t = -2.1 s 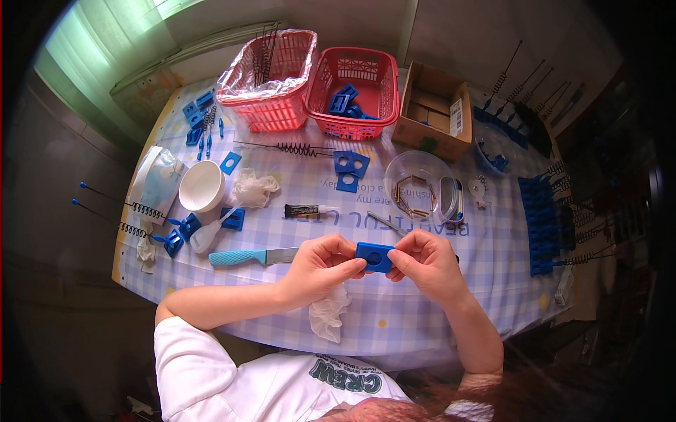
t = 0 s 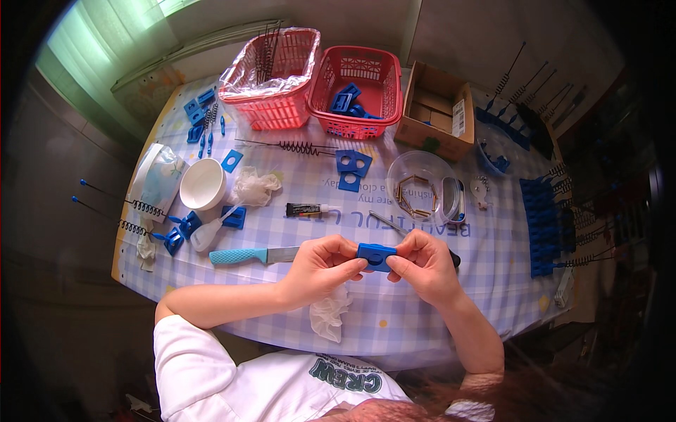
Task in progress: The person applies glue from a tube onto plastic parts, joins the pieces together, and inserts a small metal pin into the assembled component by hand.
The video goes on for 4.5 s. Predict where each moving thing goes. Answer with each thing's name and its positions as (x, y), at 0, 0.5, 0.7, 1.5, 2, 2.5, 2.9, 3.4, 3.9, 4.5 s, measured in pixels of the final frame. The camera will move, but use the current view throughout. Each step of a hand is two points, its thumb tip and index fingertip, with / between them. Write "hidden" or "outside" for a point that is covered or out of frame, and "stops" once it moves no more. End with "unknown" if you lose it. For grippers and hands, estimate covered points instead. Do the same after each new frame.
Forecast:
left hand: (361, 264)/(363, 258) (359, 259)/(358, 253) (361, 260)/(360, 255) (361, 259)/(360, 254) (356, 251)/(354, 243) (349, 255)/(354, 245) (349, 262)/(360, 258) (346, 262)/(361, 248) (356, 275)/(361, 261) (358, 275)/(360, 262)
right hand: (390, 261)/(397, 255) (390, 254)/(393, 250) (392, 253)/(393, 250) (392, 248)/(392, 248) (383, 259)/(385, 246) (387, 264)/(388, 245) (379, 273)/(377, 249) (374, 276)/(376, 256) (376, 276)/(384, 261) (376, 276)/(383, 262)

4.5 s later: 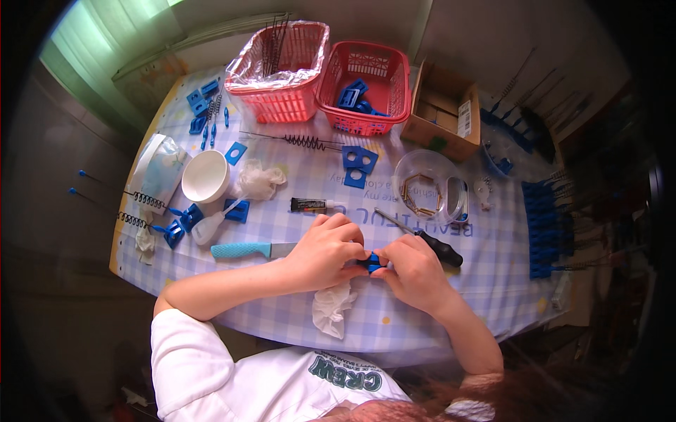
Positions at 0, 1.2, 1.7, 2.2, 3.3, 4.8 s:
blue plastic base bracket: (372, 263) (392, 254) (386, 259) (372, 263) (375, 269) (376, 274)
left hand: (360, 273)/(362, 260) (362, 255)/(368, 254) (362, 258)/(367, 254) (356, 281)/(366, 249) (361, 281)/(367, 256) (360, 286)/(373, 260)
right hand: (377, 274)/(386, 260) (402, 268)/(393, 233) (397, 272)/(390, 238) (379, 272)/(383, 239) (493, 153)/(494, 149) (393, 256)/(390, 243)

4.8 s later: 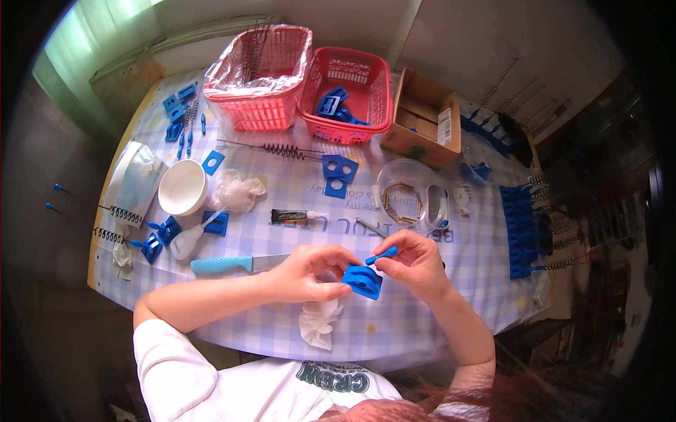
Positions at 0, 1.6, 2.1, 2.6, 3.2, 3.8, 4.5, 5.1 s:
blue plastic base bracket: (362, 282) (353, 271) stops
small blue plastic lever: (382, 255) (377, 269) (375, 273) stops
left hand: (347, 294)/(358, 268) (348, 280)/(360, 257) (348, 279)/(363, 249) (349, 280)/(364, 248) (349, 278)/(357, 252) stops
right hand: (378, 264)/(375, 251) (369, 278)/(371, 266) stops

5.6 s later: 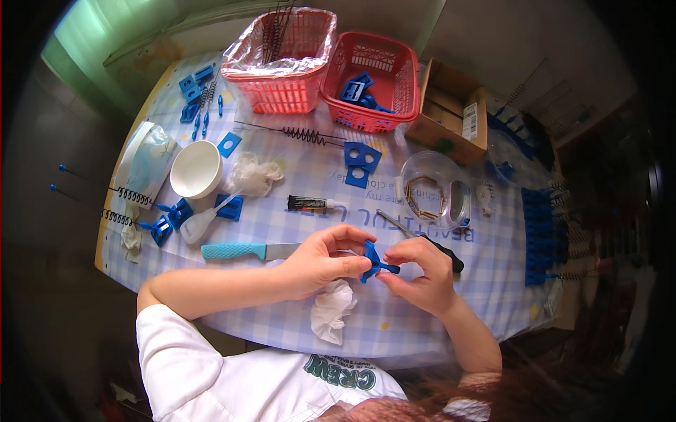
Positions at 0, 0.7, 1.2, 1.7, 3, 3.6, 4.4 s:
blue plastic base bracket: (371, 262) (368, 257) (369, 261) (370, 263) (368, 264) (368, 260) (358, 253)
small blue plastic lever: (389, 268) (385, 265) (387, 268) (389, 271) (387, 271) (385, 267) (372, 267)
right hand: (382, 276)/(392, 255) (485, 195)/(484, 192) (449, 227)/(454, 220) (385, 274)/(393, 266) (446, 231)/(446, 224) (435, 215)/(437, 212) (432, 222)/(433, 214)

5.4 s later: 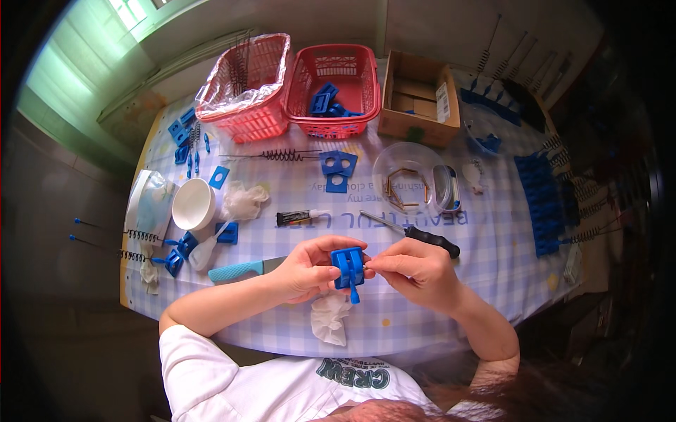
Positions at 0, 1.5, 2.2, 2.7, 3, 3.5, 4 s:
blue plastic base bracket: (348, 266) (356, 268) (355, 267) (355, 248) (351, 249) (354, 256) (361, 271)
small blue plastic lever: (353, 290) (368, 269) (371, 254) (375, 252) stops
small brass pin: (367, 266) hidden hidden (379, 268) stops
left hand: (340, 270)/(363, 243) (349, 266)/(366, 246) (346, 255)/(361, 244) (348, 263)/(345, 227) (349, 274)/(353, 238) (350, 278)/(358, 244) (355, 282)/(365, 258)
right hand: (382, 272)/(374, 264) (369, 279)/(372, 262) (373, 261)/(373, 251) (379, 263)/(377, 249) (379, 265)/(378, 252) (384, 259)/(385, 250) (381, 260)/(377, 245)

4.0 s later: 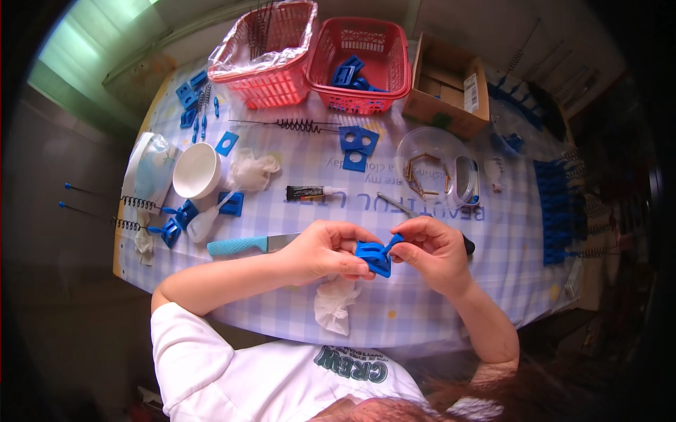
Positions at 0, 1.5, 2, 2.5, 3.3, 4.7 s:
right hand: (397, 250)/(394, 232) (393, 255)/(398, 236) (393, 257)/(397, 235) (416, 255)/(419, 245) (407, 263)/(404, 252) (389, 275)/(391, 271)

